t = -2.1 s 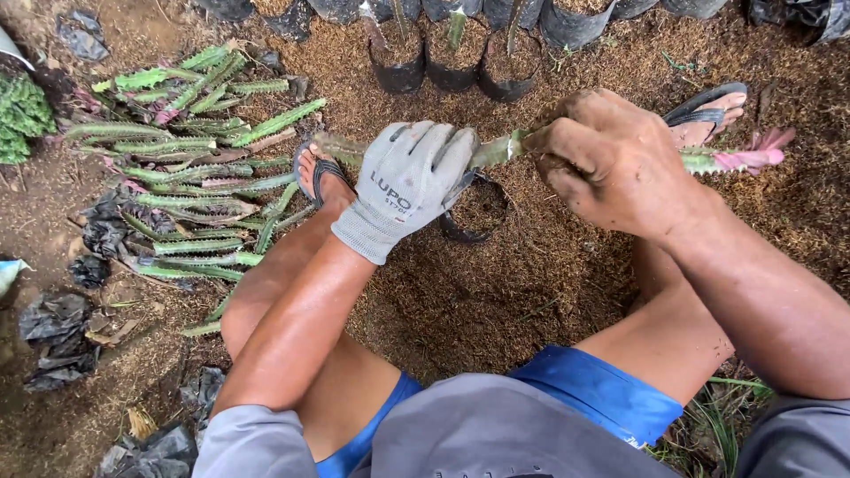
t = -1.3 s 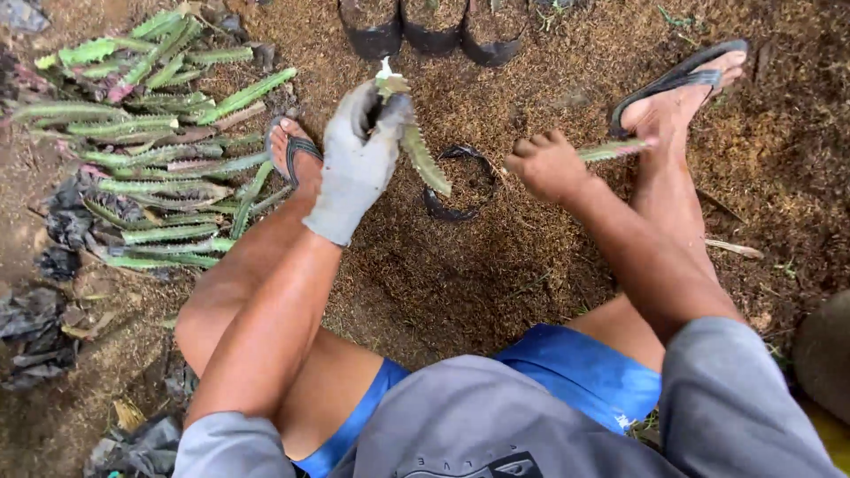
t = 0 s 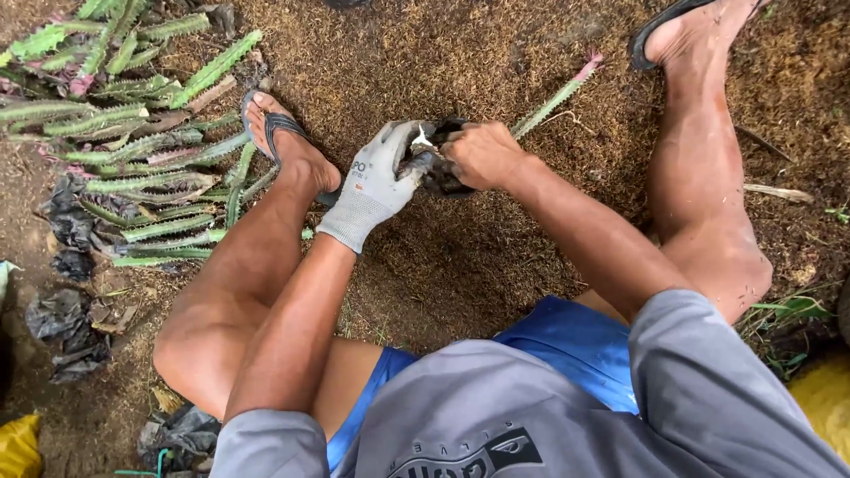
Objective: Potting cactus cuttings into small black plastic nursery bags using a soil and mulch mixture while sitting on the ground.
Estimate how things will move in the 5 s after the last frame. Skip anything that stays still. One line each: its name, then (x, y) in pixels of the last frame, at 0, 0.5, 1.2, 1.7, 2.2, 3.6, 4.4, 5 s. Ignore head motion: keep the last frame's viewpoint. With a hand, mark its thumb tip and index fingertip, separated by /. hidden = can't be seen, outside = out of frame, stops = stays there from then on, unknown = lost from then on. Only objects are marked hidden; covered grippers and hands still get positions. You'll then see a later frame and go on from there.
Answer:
short cactus cutting with white cut end: (420, 146) (431, 162) (430, 156) (429, 163) (437, 167) (436, 159) (439, 198) (445, 206)
cactus cutting with pink leaves: (551, 102) (551, 102) (572, 90) (477, 141) (488, 139) (460, 154) (451, 203) (458, 214)
small black plastic nursery bag: (449, 157) (459, 170) (463, 172) (463, 172) (463, 172) (459, 162) (446, 160) (446, 160)
left hand: (420, 164)/(423, 127) (429, 177)/(436, 143) (433, 175)/(437, 140) (422, 185)/(430, 148) (461, 179)/(447, 140) (457, 173)/(442, 143) (443, 205)/(444, 176) (433, 217)/(452, 183)
right hand: (457, 163)/(463, 164) (464, 176)/(457, 172) (542, 126)/(546, 117) (486, 162)/(488, 148) (478, 160)/(473, 149) (476, 133)/(474, 134) (543, 176)/(578, 143) (490, 216)/(483, 191)

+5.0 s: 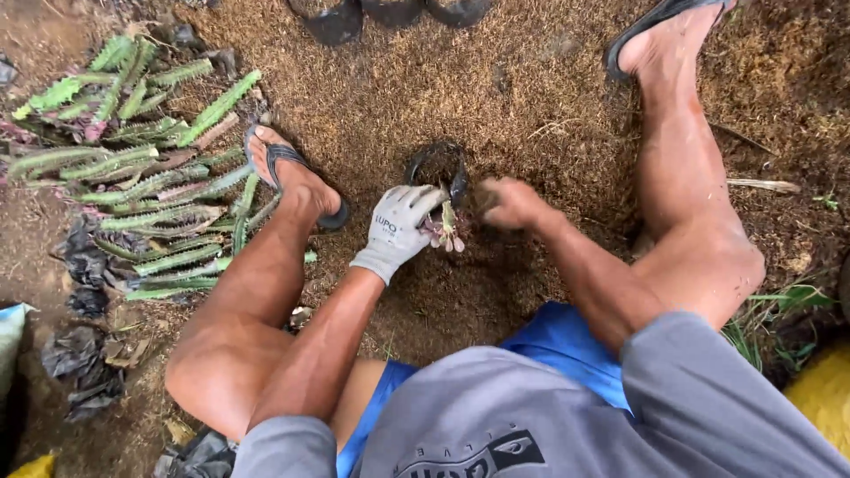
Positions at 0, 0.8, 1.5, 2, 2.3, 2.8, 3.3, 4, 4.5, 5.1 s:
short cactus cutting with white cut end: (438, 216) (441, 219) (418, 131) (421, 130) (416, 134) (432, 148) (415, 178) (415, 176) (419, 162) (413, 183)
cactus cutting with pink leaves: (448, 224) (452, 231) (429, 119) (431, 118) (428, 121) (443, 131) (424, 172) (412, 199) (400, 175) (392, 213)
small black plastic nursery bag: (436, 171) (437, 175) (437, 175) (437, 175) (437, 175) (445, 176) (435, 181) (429, 174) (425, 173) (411, 180)
left hand: (428, 228)/(443, 194) (439, 221)/(449, 192) (452, 146)/(434, 126) (440, 142)/(432, 124) (438, 143)/(430, 129) (448, 172)/(422, 122) (394, 171)/(396, 162) (392, 189)/(405, 191) (391, 180)/(393, 178) (390, 202)/(376, 173)
right hand: (485, 224)/(477, 199) (460, 162)/(461, 145) (489, 240)/(480, 214) (460, 216)/(447, 185) (497, 180)/(478, 179) (473, 184)/(470, 170) (468, 191)/(470, 180) (458, 164)/(456, 154) (449, 182)/(447, 187) (465, 142)/(470, 90)

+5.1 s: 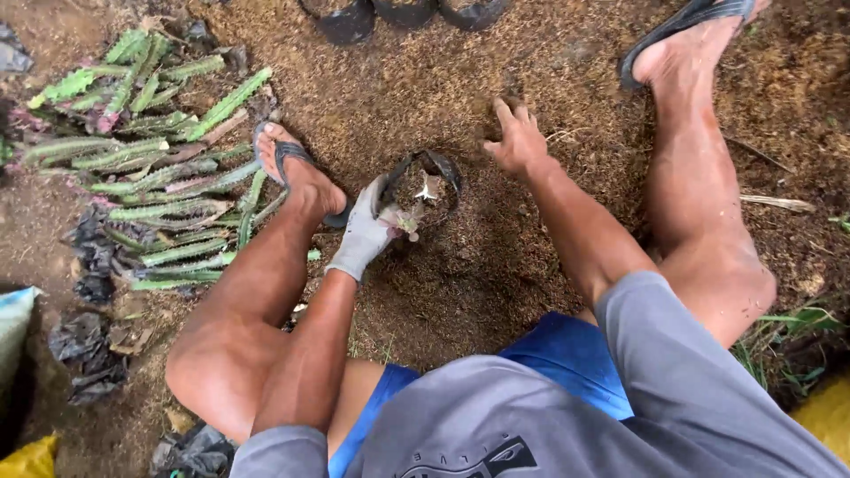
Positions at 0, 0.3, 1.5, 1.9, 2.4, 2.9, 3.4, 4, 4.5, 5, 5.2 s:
short cactus cutting with white cut end: (426, 190) (421, 186) (434, 178) (446, 169) (457, 165) (457, 165) (457, 165) (457, 165) (457, 165) (414, 199) (411, 201)
cactus cutting with pink leaves: (404, 219) (412, 210) (407, 187) (413, 176) (430, 171) (430, 171) (430, 171) (430, 171) (430, 171) (415, 185) (415, 191)
small black plastic nursery bag: (425, 187) (423, 181) (445, 176) (447, 178) (441, 180) stops
left hand: (403, 208)/(390, 178) (451, 218)/(434, 212) (452, 183)/(420, 159) (450, 176)/(440, 165) (450, 204)/(406, 165) (432, 200)/(418, 195) (425, 201)/(418, 182) (436, 196)/(403, 185) (461, 225)/(410, 153) (439, 198)/(414, 159) (444, 197)/(422, 161)
right hand: (481, 151)/(489, 100) (478, 195)/(480, 151) (471, 173)/(478, 156) (458, 186)/(470, 154) (477, 167)/(484, 152) (498, 192)/(504, 176) (583, 94)/(576, 97) (514, 169)/(531, 132) (519, 154)/(534, 130) (443, 193)/(451, 140) (474, 191)/(477, 160)

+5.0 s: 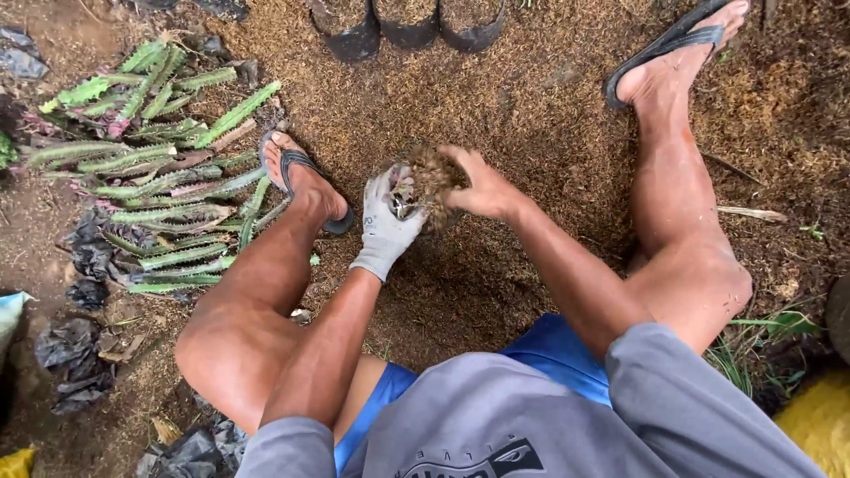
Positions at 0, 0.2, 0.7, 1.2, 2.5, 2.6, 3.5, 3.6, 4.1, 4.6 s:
short cactus cutting with white cut end: (404, 203) (401, 205) (406, 215) (426, 221) (421, 228) (433, 233) (445, 201) (448, 187) (455, 168) (436, 198)
cactus cutting with pink leaves: (405, 189) (405, 194) (413, 200) (432, 213) (421, 216) (436, 223) (435, 189) (436, 174) (434, 173) (423, 187)
left hand: (427, 205)/(403, 166) (432, 203)/(410, 168) (437, 208)/(404, 165) (435, 228)/(424, 181) (408, 200)/(405, 189) (408, 200)/(407, 186) (447, 219)/(439, 184) (451, 209)/(434, 185) (452, 199)/(431, 189) (430, 215)/(401, 192)
right hand: (431, 198)/(438, 148) (460, 199)/(463, 168) (459, 179)/(452, 168) (450, 183)/(447, 163) (440, 177)/(438, 159) (448, 176)/(442, 164) (465, 264)/(456, 234) (461, 266)/(450, 231) (447, 253)/(446, 235) (494, 248)/(497, 201)

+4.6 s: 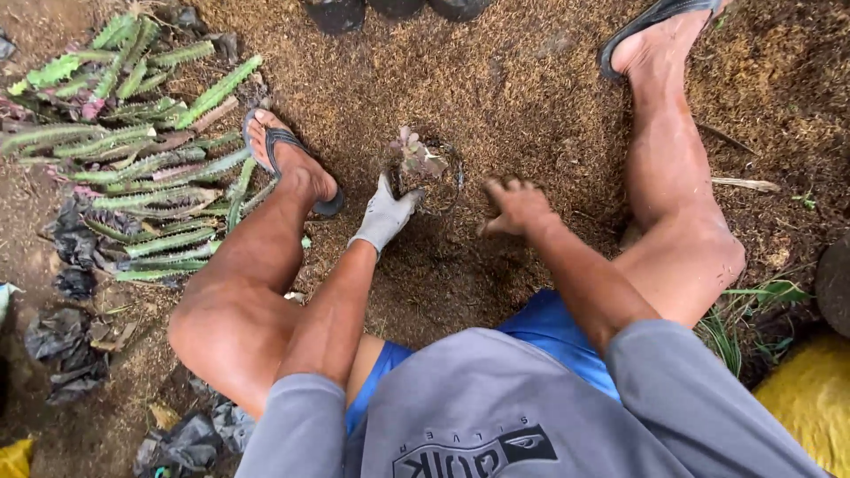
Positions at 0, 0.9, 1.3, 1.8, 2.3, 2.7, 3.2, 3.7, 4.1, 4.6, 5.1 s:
short cactus cutting with white cut end: (430, 161) (430, 161) (430, 161) (430, 161) (430, 161) (430, 161) (430, 161) (447, 175) (430, 174) (430, 140) (440, 153)
cactus cutting with pink leaves: (416, 154) (416, 154) (416, 154) (416, 154) (416, 154) (416, 154) (416, 154) (453, 169) (406, 164) (409, 126) (432, 160)
small black plastic nursery bag: (430, 179) (443, 165) (444, 164) (441, 165) (444, 163) (439, 165) (433, 181) (439, 170) (431, 179) (429, 170) (433, 171)
left hand: (424, 191)/(394, 168) (430, 193)/(427, 204) (424, 190)/(424, 204) (413, 172)/(411, 180) (414, 158)/(405, 153) (415, 161)/(409, 155) (427, 197)/(404, 197) (436, 185)/(418, 189) (411, 194)/(390, 188) (398, 149)/(394, 153) (411, 152)/(408, 150)
right hand: (488, 224)/(492, 177) (459, 229)/(444, 192) (457, 215)/(446, 195) (441, 220)/(445, 182) (449, 213)/(448, 175) (440, 213)/(450, 197) (465, 182)/(475, 173) (457, 187)/(480, 165) (463, 178)/(470, 179) (449, 135)/(454, 144) (444, 155)/(437, 136)

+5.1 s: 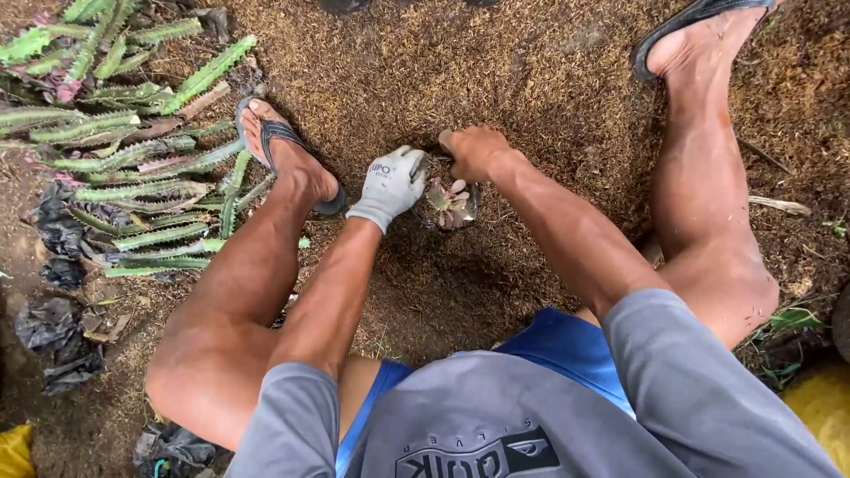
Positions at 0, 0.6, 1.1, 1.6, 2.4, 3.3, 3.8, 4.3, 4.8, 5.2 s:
short cactus cutting with white cut end: (457, 199) (438, 214) (419, 222) (423, 208) (404, 222) (404, 222) (404, 222) (407, 203) (397, 193) (397, 193)
cactus cutting with pink leaves: (446, 202) (449, 196) (417, 227) (436, 180) (419, 204) (419, 204) (419, 204) (429, 188) (414, 191) (414, 191)
small black plastic nursery bag: (445, 190) (425, 190) (421, 196) (421, 194) (419, 194) (419, 194) (420, 193) (425, 184) (419, 178) (415, 181)
left hand: (423, 169)/(419, 166) (411, 195)/(396, 194) (414, 203)/(402, 192) (392, 186)/(393, 172) (374, 205)/(369, 187) (439, 214)/(385, 189) (426, 220)/(386, 193) (434, 203)/(393, 200) (441, 204)/(413, 188) (432, 190)/(386, 192)
right hand: (457, 173)/(451, 151) (466, 197)/(466, 195) (446, 205)/(451, 181) (448, 188)/(449, 185) (476, 117)/(465, 97) (484, 195)/(495, 179) (464, 228)/(453, 223) (446, 200)/(459, 178) (527, 132)/(550, 100) (487, 193)/(491, 174)

